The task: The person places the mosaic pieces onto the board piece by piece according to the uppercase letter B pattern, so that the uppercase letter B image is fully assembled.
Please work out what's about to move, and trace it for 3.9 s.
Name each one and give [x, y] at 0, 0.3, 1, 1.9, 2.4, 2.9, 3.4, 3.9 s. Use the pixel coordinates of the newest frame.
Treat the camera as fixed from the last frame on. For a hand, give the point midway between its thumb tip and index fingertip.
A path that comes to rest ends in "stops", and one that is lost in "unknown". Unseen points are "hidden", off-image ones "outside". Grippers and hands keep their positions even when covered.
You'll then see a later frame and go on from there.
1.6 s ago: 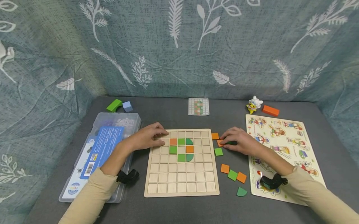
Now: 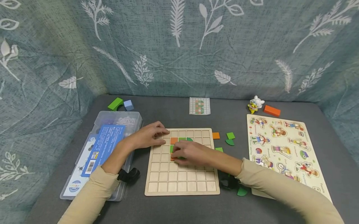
light green square tile: [231, 136] [231, 136] [231, 136] [231, 136] [231, 135] [231, 135] [231, 135] [212, 140]
right hand: [167, 158] [165, 158] [172, 156] [227, 133] [224, 136] [222, 136] [223, 137] [204, 141]

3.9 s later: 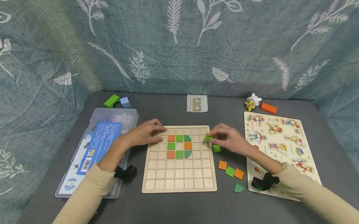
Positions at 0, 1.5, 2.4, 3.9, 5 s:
light green square tile: [209, 138] [169, 164] stops
orange square tile: [213, 133] [213, 133] [213, 133] [213, 132] [179, 163]
right hand: [201, 139] [166, 163] [208, 133] [207, 135] [172, 164]

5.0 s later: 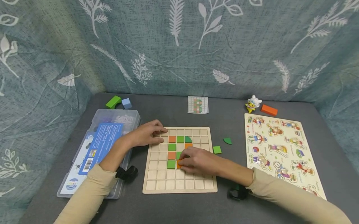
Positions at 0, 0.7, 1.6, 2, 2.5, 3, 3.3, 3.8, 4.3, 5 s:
dark green quarter-circle tile: [239, 189] [239, 189] [239, 189] [239, 189] [239, 189] [238, 189] [237, 190] [197, 174] [189, 164] [187, 164]
right hand: [173, 165] [172, 166] [211, 159] [225, 166] [230, 189] [230, 193] [229, 193] [189, 172] [179, 161] [178, 163]

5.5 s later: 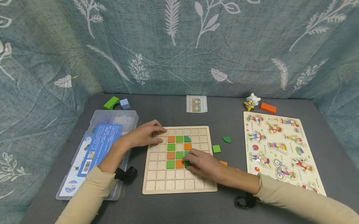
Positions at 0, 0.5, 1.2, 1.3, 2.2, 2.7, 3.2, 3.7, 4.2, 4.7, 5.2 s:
light green square tile: [217, 149] [217, 149] [216, 149] [216, 149] [213, 148] [190, 172] stops
right hand: [178, 163] [185, 165] [211, 151] [212, 151] [206, 152] [184, 174] [182, 175] [183, 174] [213, 136] [215, 138] [214, 139]

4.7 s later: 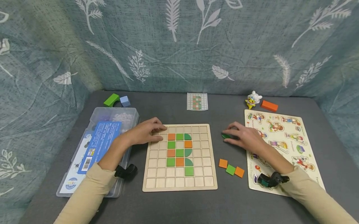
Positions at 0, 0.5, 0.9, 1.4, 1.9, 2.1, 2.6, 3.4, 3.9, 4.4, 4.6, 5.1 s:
dark green quarter-circle tile: [226, 136] [226, 136] [223, 138] [190, 180] stops
orange square tile: [240, 172] [240, 172] [240, 172] [240, 172] [240, 172] [240, 172] [239, 172] [239, 172] [239, 171] [202, 172] [183, 173] [172, 171]
right hand: [215, 137] [215, 137] [210, 140] [180, 185] [180, 182] [181, 183] [219, 167] [230, 176] [231, 174] [196, 174] [178, 175] [166, 174]

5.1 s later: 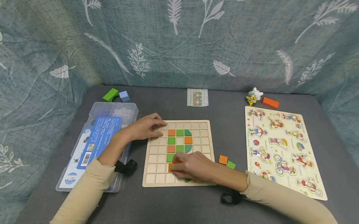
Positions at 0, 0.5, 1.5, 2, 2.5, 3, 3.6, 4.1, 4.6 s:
orange square tile: [223, 160] [223, 160] [223, 160] [222, 159] [221, 158] [182, 178] stops
right hand: [166, 170] [164, 170] [218, 165] [214, 163] [212, 160] [177, 179] [172, 179] [194, 175] [222, 172]

